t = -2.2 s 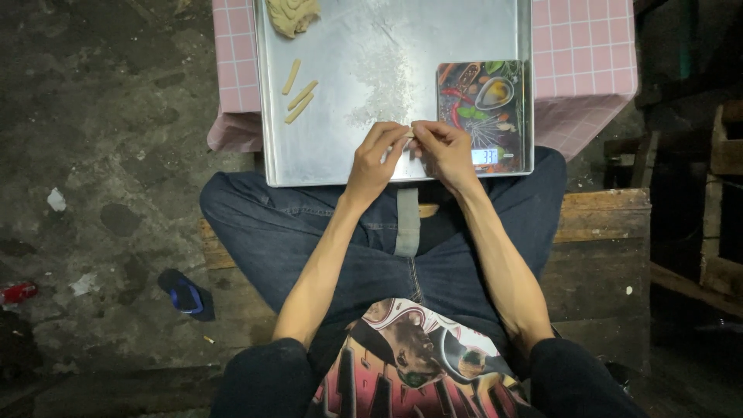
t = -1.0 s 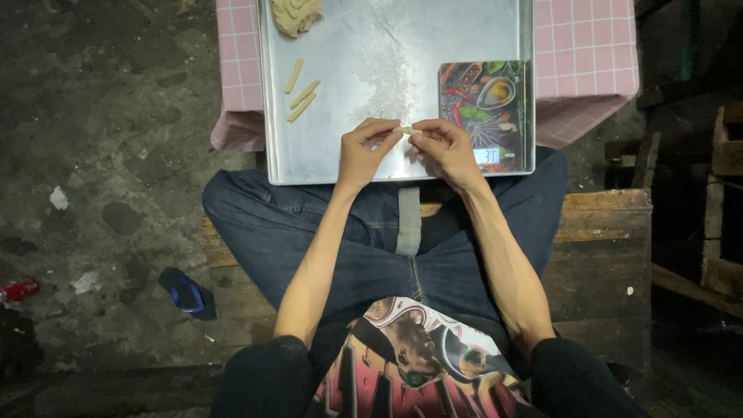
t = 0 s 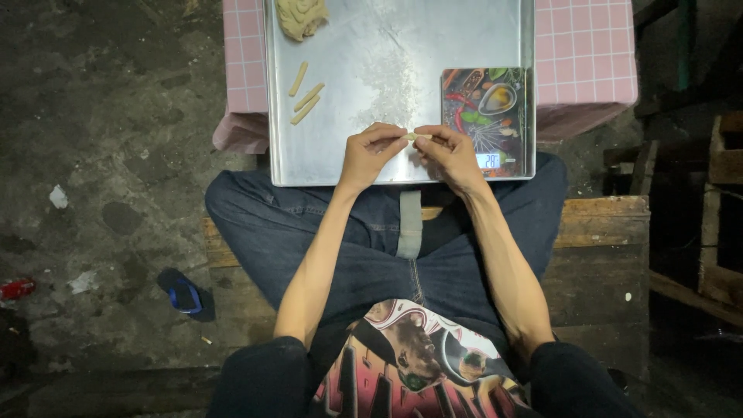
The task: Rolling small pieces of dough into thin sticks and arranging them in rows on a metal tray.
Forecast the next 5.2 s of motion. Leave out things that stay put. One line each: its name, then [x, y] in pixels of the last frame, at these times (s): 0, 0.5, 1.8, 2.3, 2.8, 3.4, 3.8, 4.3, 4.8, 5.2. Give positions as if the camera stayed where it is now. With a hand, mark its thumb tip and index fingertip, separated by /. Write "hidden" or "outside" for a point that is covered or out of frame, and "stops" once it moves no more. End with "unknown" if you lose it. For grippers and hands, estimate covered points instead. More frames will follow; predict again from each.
right hand: [419, 138]/[417, 131] [412, 141]/[415, 130] [422, 136]/[415, 130] [421, 137]/[418, 128] [417, 141]/[414, 132] [411, 150]/[411, 138] [411, 150]/[410, 138] [413, 147]/[410, 133] [407, 151]/[402, 141] [408, 148]/[404, 135]

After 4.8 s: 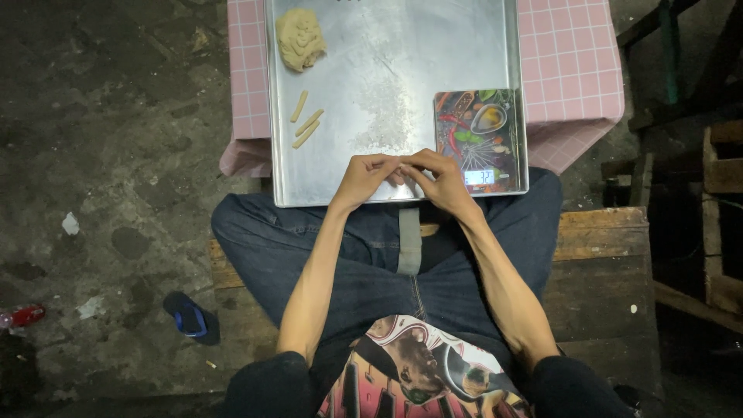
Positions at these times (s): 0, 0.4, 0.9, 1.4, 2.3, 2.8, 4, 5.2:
short dough stick: [401, 164] [401, 162] [401, 153] [390, 104] outside outside stops
left hand: [398, 160]/[405, 163] [397, 155]/[405, 158] [403, 158]/[395, 141] [392, 108]/[384, 88] outside outside outside [318, 118]/[311, 114]
right hand: [400, 169]/[395, 160] [402, 166]/[397, 155] [409, 161]/[411, 150] [436, 149]/[437, 140] [449, 127]/[446, 121] [445, 129]/[442, 121] [443, 131]/[442, 125] [443, 140]/[441, 138]

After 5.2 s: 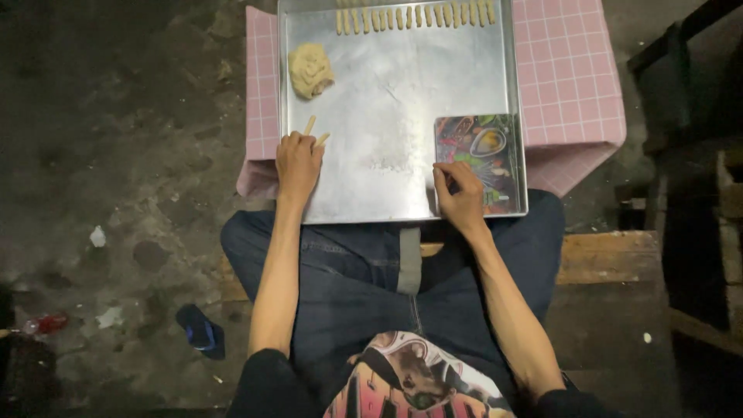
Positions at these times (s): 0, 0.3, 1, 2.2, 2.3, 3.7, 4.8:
thin dough stick: [320, 140] [319, 142] [481, 166] [477, 163] [477, 163] [381, 172] hidden
left hand: [321, 147]/[315, 143] [320, 145]/[315, 143] [483, 176]/[484, 143] [378, 165]/[376, 161] [378, 165]/[376, 162] [375, 178]/[371, 175] [404, 111]/[387, 84]
right hand: [436, 170]/[433, 168] [443, 196]/[440, 196] [520, 219]/[519, 212] [484, 175]/[486, 158] [483, 176]/[486, 158] [391, 175]/[389, 173] [462, 216]/[458, 201]

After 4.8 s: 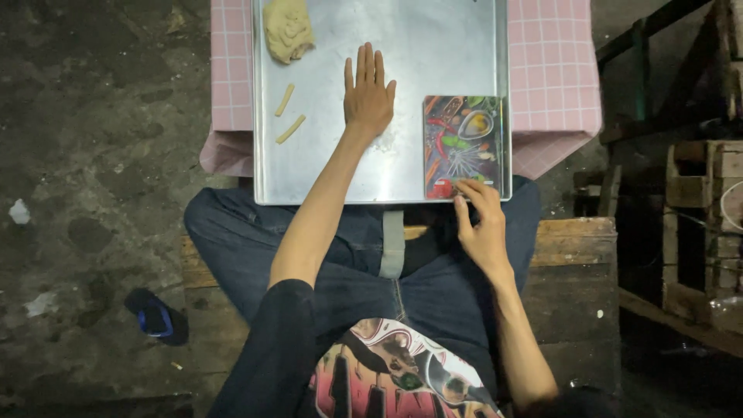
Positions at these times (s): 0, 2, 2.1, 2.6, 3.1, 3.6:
left hand: [396, 83]/[379, 52] [397, 154]/[395, 132] [397, 152]/[395, 127] unknown
right hand: [459, 197]/[455, 182] [493, 175]/[491, 158] [483, 177]/[481, 160] unknown

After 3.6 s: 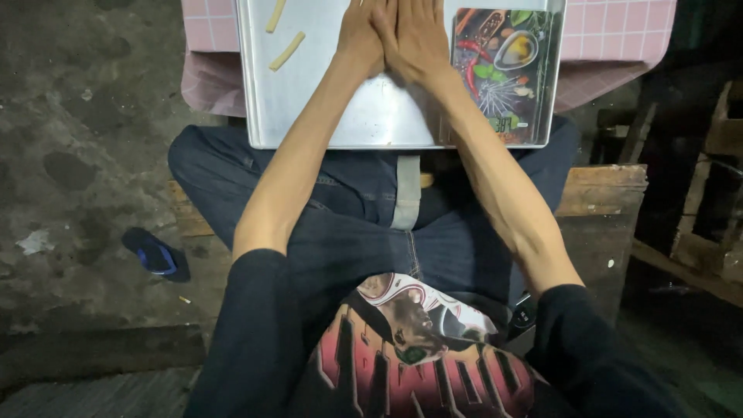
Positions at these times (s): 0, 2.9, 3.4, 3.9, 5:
thin dough stick: hidden [380, 67] [370, 43] [361, 21] hidden

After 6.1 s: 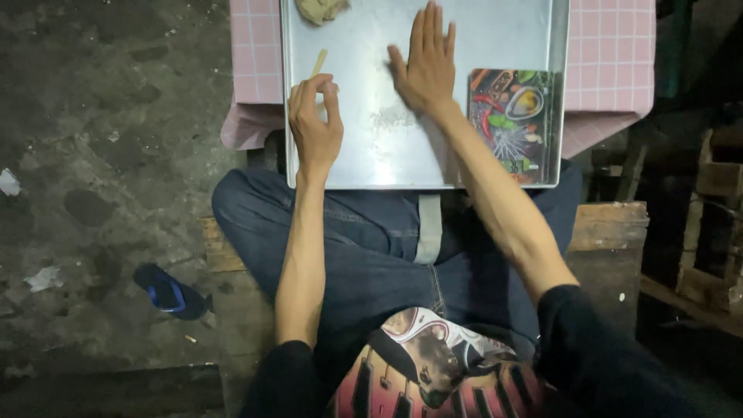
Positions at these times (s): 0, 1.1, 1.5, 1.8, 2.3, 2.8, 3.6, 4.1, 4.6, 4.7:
thin dough stick: hidden [416, 109] [416, 49] [414, 86] [423, 129] [436, 51] [425, 127] [423, 47] [421, 114] [424, 124]
left hand: [330, 89]/[334, 80] [338, 94]/[338, 84] [336, 90]/[335, 78] [339, 90]/[340, 82] [339, 96]/[340, 87] [338, 91]/[339, 82] [350, 95]/[351, 90] [350, 89]/[349, 84] [363, 94]/[362, 92] [370, 103]/[370, 103]
right hand: [390, 48]/[420, 10] [396, 119]/[429, 87] [402, 8]/outside [394, 85]/[426, 43] [386, 167]/[403, 129] [376, 19]/outside [399, 167]/[427, 136] [403, 27]/outside [395, 146]/[419, 110] [400, 165]/[418, 129]

